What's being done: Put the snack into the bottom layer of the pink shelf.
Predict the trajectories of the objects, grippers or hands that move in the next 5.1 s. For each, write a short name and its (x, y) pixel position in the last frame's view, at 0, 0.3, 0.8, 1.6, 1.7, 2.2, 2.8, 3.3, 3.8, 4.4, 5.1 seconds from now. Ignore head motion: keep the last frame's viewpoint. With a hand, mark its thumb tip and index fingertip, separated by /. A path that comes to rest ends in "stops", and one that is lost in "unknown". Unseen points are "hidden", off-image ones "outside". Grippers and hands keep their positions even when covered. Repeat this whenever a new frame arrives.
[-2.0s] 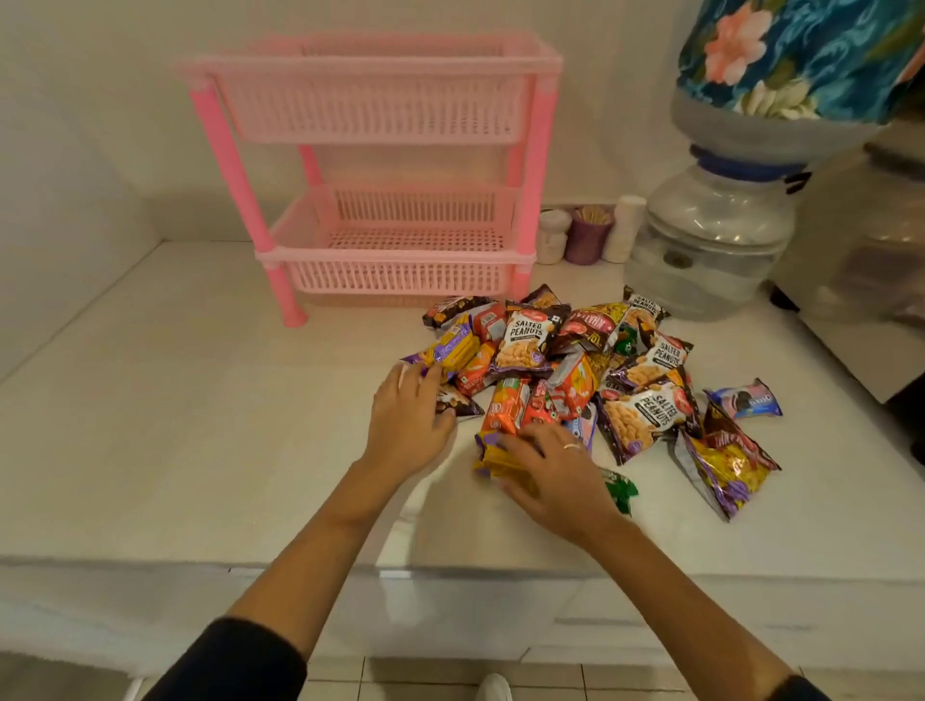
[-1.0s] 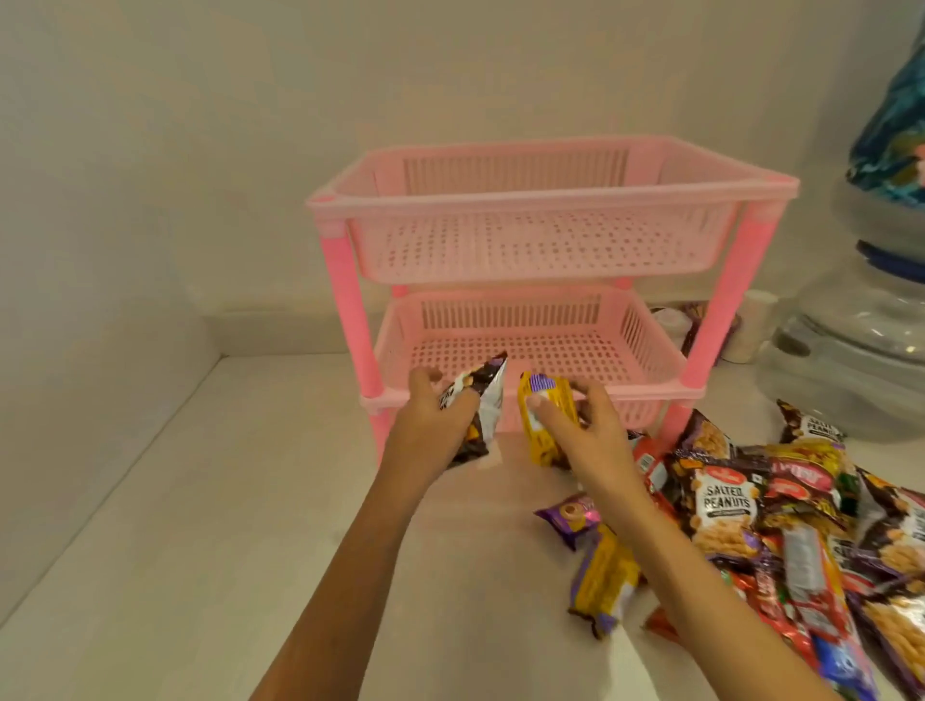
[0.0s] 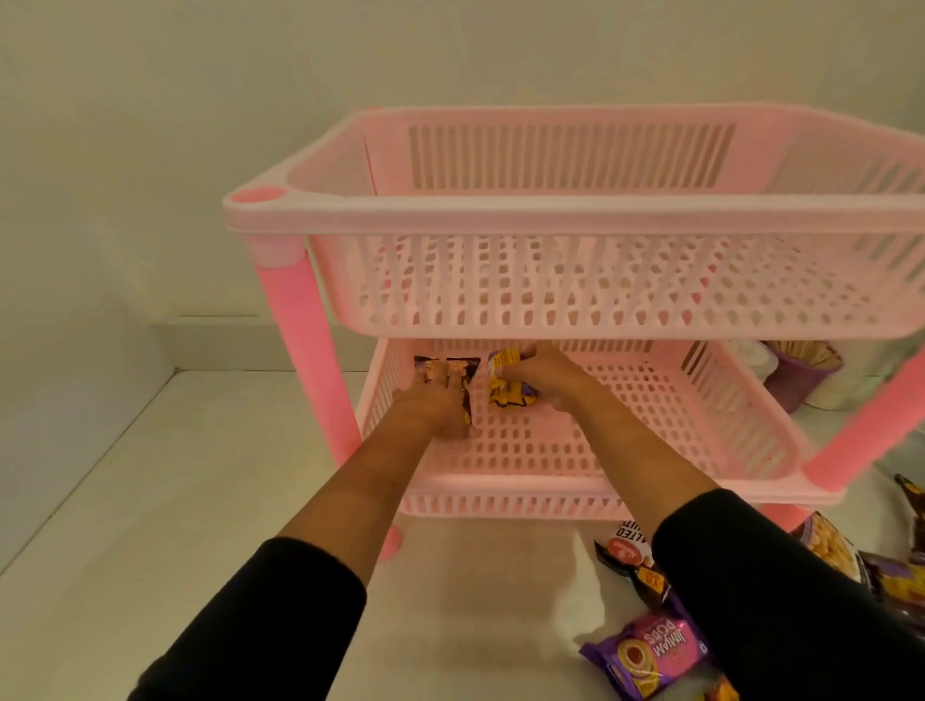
purple Jim Jam Pops pack: (650, 650) (650, 650) (650, 650) (670, 641) (666, 650) (606, 495) (563, 378) (555, 390) (551, 373) (536, 373) (536, 373)
yellow and purple biscuit pack: outside outside outside outside outside (672, 589) (597, 365) (584, 384) (572, 372) (568, 360) (568, 360)
left hand: (474, 421)/(451, 363) (479, 409)/(456, 355) (490, 394)/(465, 343) (680, 690)/(629, 640) (673, 700)/(632, 680) (600, 513)/(589, 531) (574, 372)/(548, 378) (552, 416)/(549, 364) (557, 399)/(543, 347) (672, 597)/(679, 555) outside/(688, 684)
right hand: (496, 373)/(508, 372) (485, 365)/(505, 355) (516, 356)/(541, 335) outside outside (706, 674)/(669, 564) (587, 385)/(608, 383) (584, 417)/(588, 352) (572, 405)/(581, 345) (736, 556)/(718, 543) outside

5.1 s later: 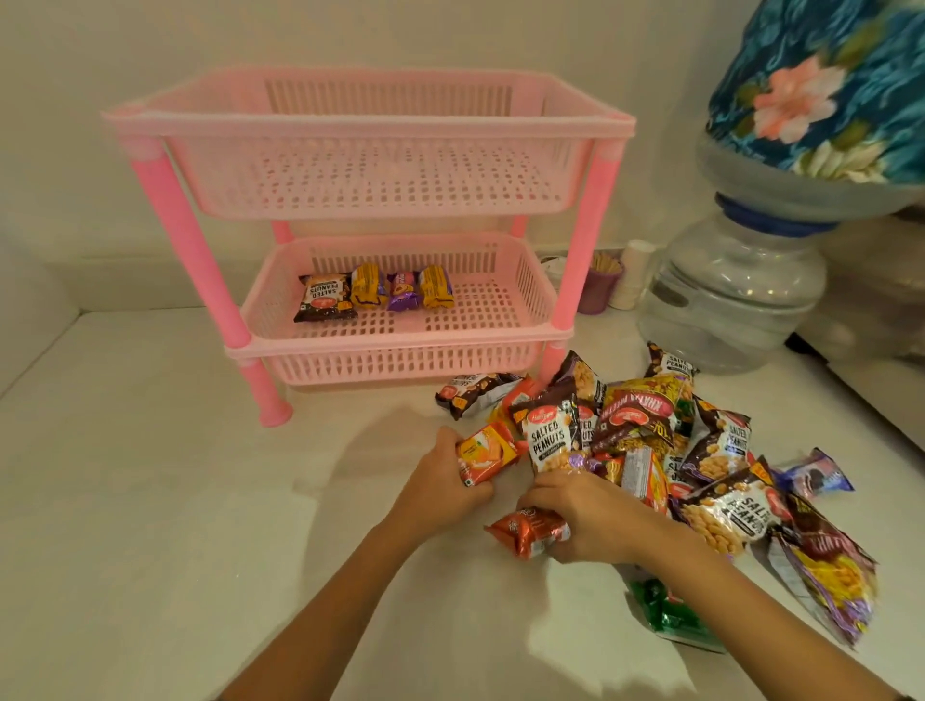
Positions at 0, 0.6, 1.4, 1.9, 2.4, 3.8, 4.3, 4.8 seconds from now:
orange and yellow biscuit pack: (487, 451) (418, 304) hidden hidden (470, 282) stops
orange biscuit pack: (529, 532) (479, 325) (486, 286) (486, 283) (487, 279) (494, 282) stops
salted peanuts packet: (474, 392) (474, 392) (474, 392) (474, 392) (474, 392) (417, 452) (418, 392) (338, 292)
salted peanuts packet: (549, 432) (549, 432) (549, 432) (549, 432) (549, 432) (503, 485) (465, 385) (394, 276)
left hand: (495, 483)/(469, 448) (406, 295)/(417, 305) (475, 274)/(474, 273) unknown
right hand: (546, 546)/(516, 504) (471, 324)/(477, 307) (481, 288)/(492, 278) unknown

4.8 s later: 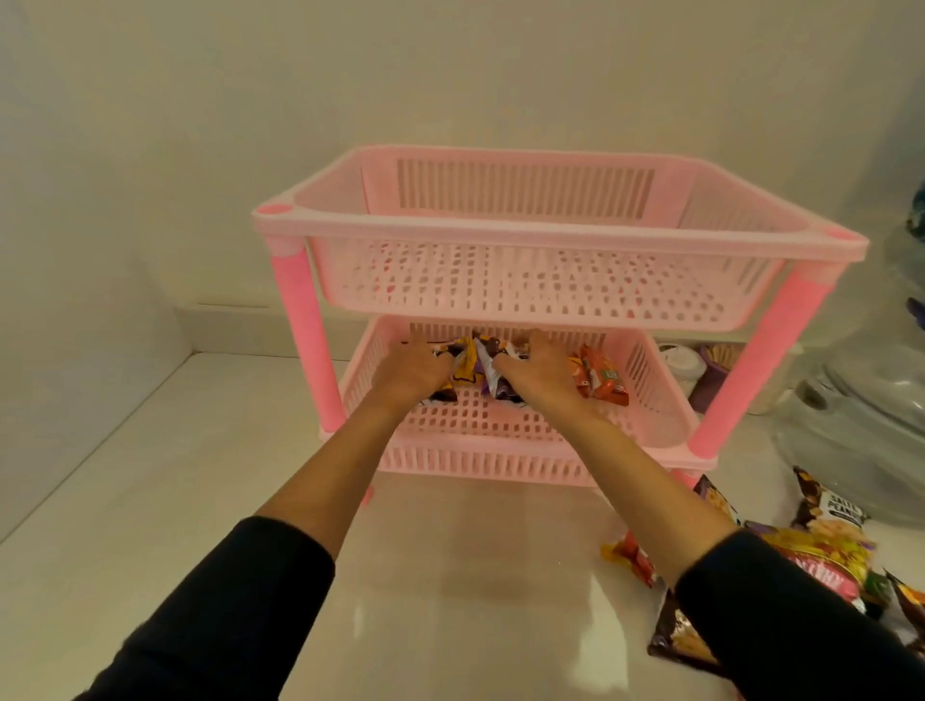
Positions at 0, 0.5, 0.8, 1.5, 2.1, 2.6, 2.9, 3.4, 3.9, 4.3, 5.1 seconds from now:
salted peanuts packet: (438, 376) (414, 413) (425, 414) (419, 412) stops
salted peanuts packet: (504, 370) (476, 411) stops
salted peanuts packet: (682, 633) (682, 633) (682, 633) (682, 633) (682, 633) (693, 588) (653, 579) (543, 430) (544, 405) (540, 411) (541, 414)
orange pack with white label: outside outside outside outside outside outside (838, 680) (633, 452) (588, 407) (584, 419) (588, 421)
left hand: (449, 357)/(432, 351) (415, 384)/(416, 378) (427, 414)/(439, 395) (468, 393)/(485, 376) (708, 640)/(683, 585) (706, 637)/(672, 611) (677, 630)/(640, 570) (545, 402)/(537, 423) (551, 390)/(515, 370) (550, 420)/(538, 376) (558, 426)/(551, 420)
right hand: (495, 359)/(513, 344) (480, 396)/(487, 388) (473, 413)/(467, 390) (534, 394)/(525, 374) (783, 675)/(807, 653) (824, 693)/(840, 670) (798, 638)/(799, 610) (618, 418)/(611, 419) (583, 393)/(589, 380) (584, 416)/(592, 403) (648, 491)/(643, 494)

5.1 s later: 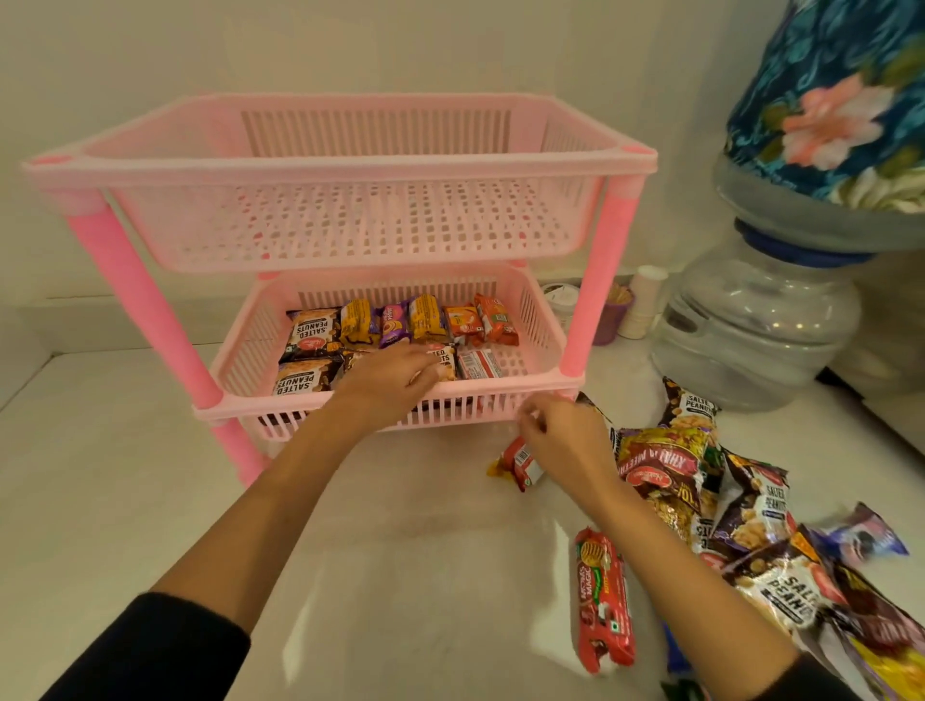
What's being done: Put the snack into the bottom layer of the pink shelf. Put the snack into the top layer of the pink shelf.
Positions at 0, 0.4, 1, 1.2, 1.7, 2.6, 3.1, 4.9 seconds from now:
red pack with yellow end: (520, 461) (542, 445) (472, 332) (488, 316) (519, 363) (518, 354) stops
long red biscuit pack: (601, 598) (601, 598) (601, 598) (601, 598) (601, 598) (608, 588) (533, 543) (243, 171)
maroon Khatta Meetha packet: (661, 470) (661, 470) (661, 470) hidden hidden (645, 501) (648, 488) (318, 165)
left hand: (440, 368)/(438, 365) (431, 414)/(423, 380) (430, 422)/(420, 374) (432, 424)/(422, 374) (435, 432)/(424, 373) (644, 601)/(579, 532) (565, 546)/(522, 513) (259, 166)/(246, 153)
right hand: (526, 414)/(524, 418) (497, 469)/(521, 442) (458, 349)/(489, 318) (476, 331)/(506, 304) (499, 367)/(514, 347) (614, 451)/(642, 419) (631, 469)/(656, 430) (310, 161)/(320, 135)

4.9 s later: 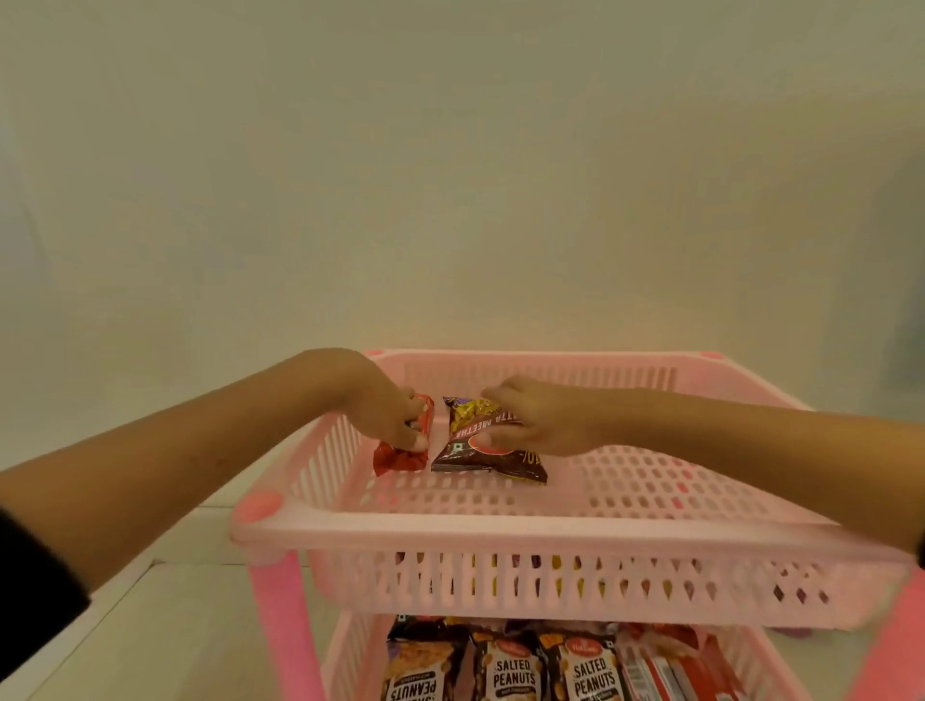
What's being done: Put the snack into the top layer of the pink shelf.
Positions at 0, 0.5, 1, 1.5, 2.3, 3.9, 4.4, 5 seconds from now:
maroon Khatta Meetha packet: (487, 441) (463, 433) (482, 441) stops
large salted peanuts packet: hidden hidden hidden hidden outside (635, 429) (632, 435) (630, 442)
left hand: (424, 436)/(405, 409) (423, 449)/(419, 399) (461, 362)/(488, 314) outside unknown
right hand: (481, 438)/(484, 398) (455, 464)/(456, 402) (557, 362)/(555, 318) outside outside (583, 407)/(609, 400) unknown

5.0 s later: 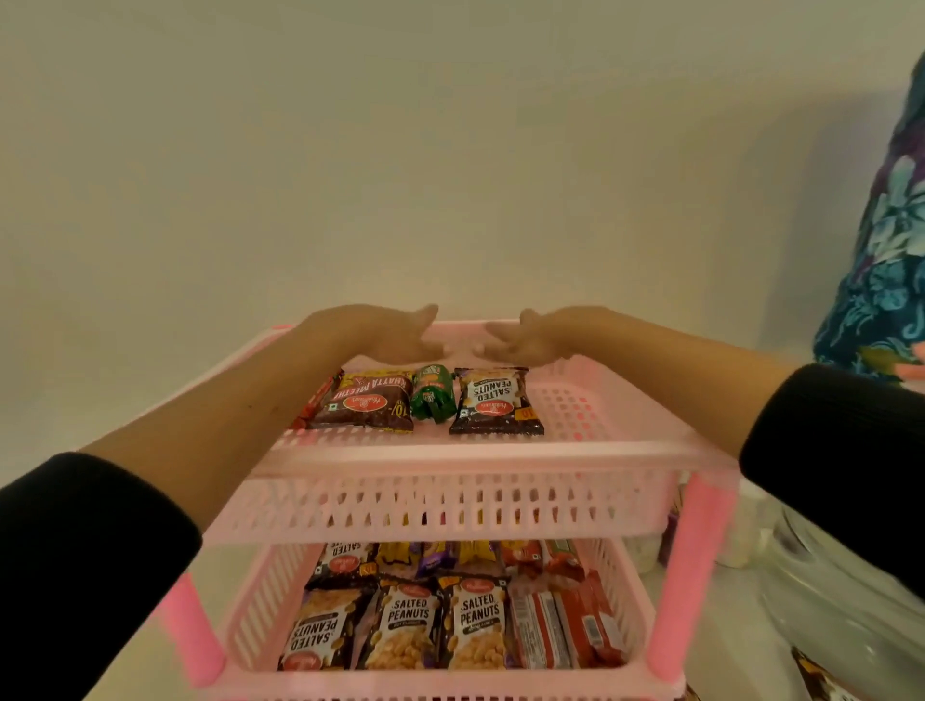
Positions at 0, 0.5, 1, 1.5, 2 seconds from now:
left hand: (441, 347)/(429, 312) (626, 435)/(648, 394) outside outside (879, 688)/(748, 649)
right hand: (479, 345)/(492, 319) (754, 384)/(728, 369) outside outside outside

